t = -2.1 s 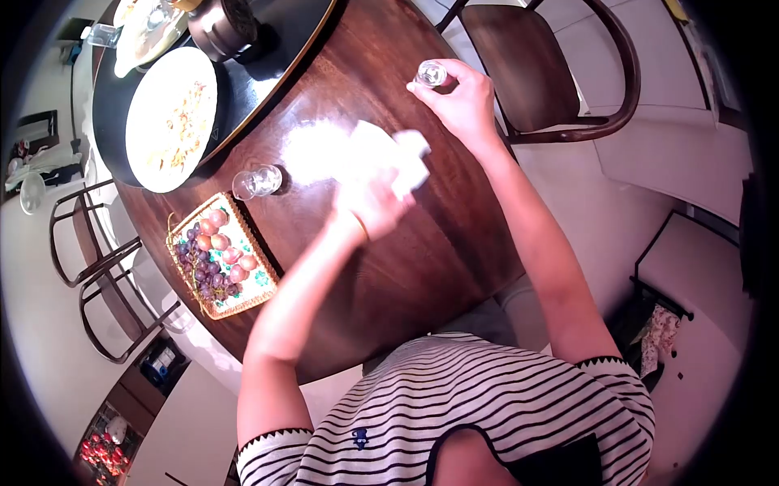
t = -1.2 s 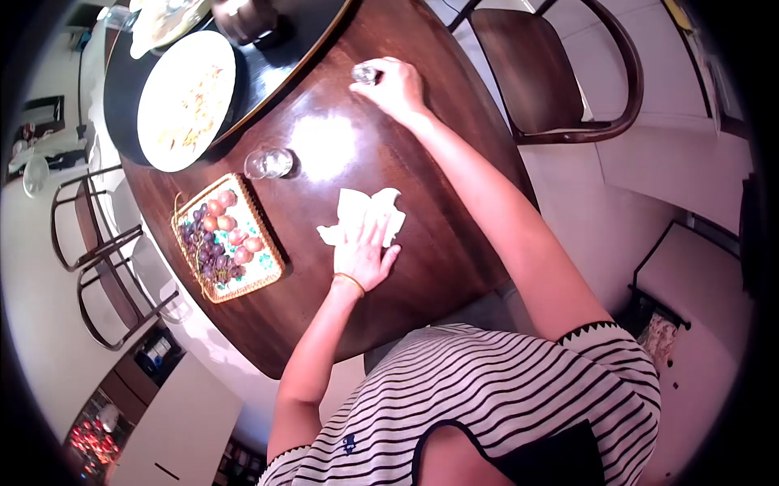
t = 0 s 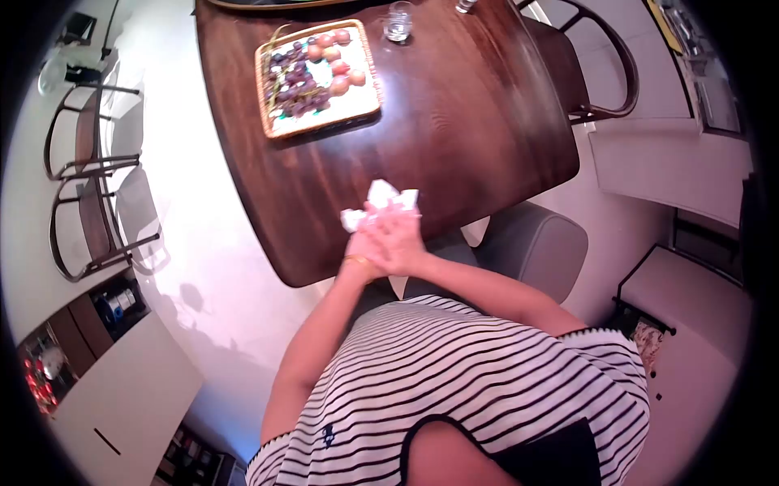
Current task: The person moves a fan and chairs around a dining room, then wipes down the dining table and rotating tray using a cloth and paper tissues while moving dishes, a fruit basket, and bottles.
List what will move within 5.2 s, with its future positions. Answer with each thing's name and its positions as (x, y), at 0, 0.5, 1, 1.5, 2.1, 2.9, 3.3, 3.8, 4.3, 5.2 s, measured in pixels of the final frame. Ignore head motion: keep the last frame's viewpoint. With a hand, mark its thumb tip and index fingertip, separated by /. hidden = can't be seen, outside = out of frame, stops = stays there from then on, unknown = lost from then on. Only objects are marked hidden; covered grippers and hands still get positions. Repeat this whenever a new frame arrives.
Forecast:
white paper tissue: (381, 207) (290, 233) (444, 183) (536, 82) (381, 182) (215, 67) (251, 33) outside outside outside
right hand: (368, 256)/(363, 224) (382, 213)/(386, 179) (483, 174)/(489, 149) (551, 122)/(559, 108) (454, 194)/(459, 164) (317, 200)/(328, 164) (314, 192)/(326, 161) (209, 57)/(214, 53) (294, 18)/(288, 18) (299, 16)/(302, 18)

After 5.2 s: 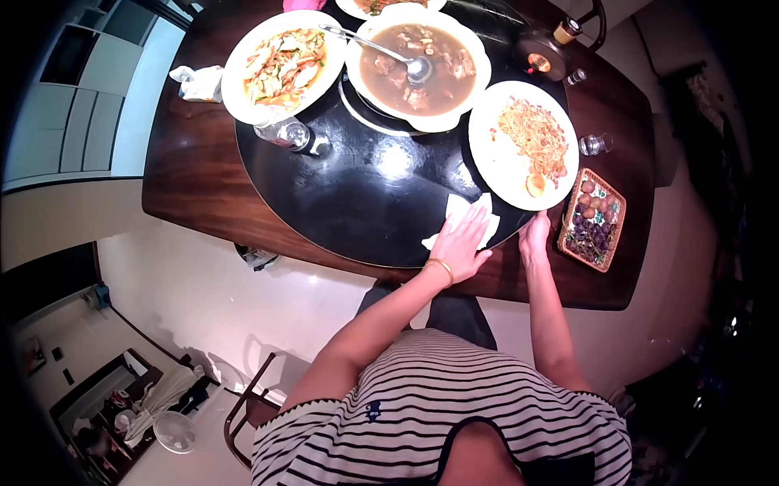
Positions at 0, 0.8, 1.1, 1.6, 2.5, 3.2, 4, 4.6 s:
white paper tissue: (464, 221) (326, 132) (337, 92) (390, 142) (438, 169) (335, 156) (455, 141) (447, 210)
white plate of fried noodles: (523, 145) (523, 145) (523, 145) (523, 145) (523, 145) (537, 174) (570, 209) (542, 196)
left hand: (491, 253)/(485, 216) (354, 128)/(323, 120) (363, 96)/(335, 76) (438, 147)/(408, 117) (462, 180)/(463, 160) (352, 165)/(331, 145) (473, 163)/(464, 139) (497, 209)/(494, 184)
right hand: (546, 201)/(532, 196) (544, 205)/(531, 201) (545, 204)/(531, 197) (538, 209)/(523, 202) (553, 214)/(550, 204) (555, 237)/(560, 212) (593, 268)/(593, 242) (588, 257)/(586, 224)

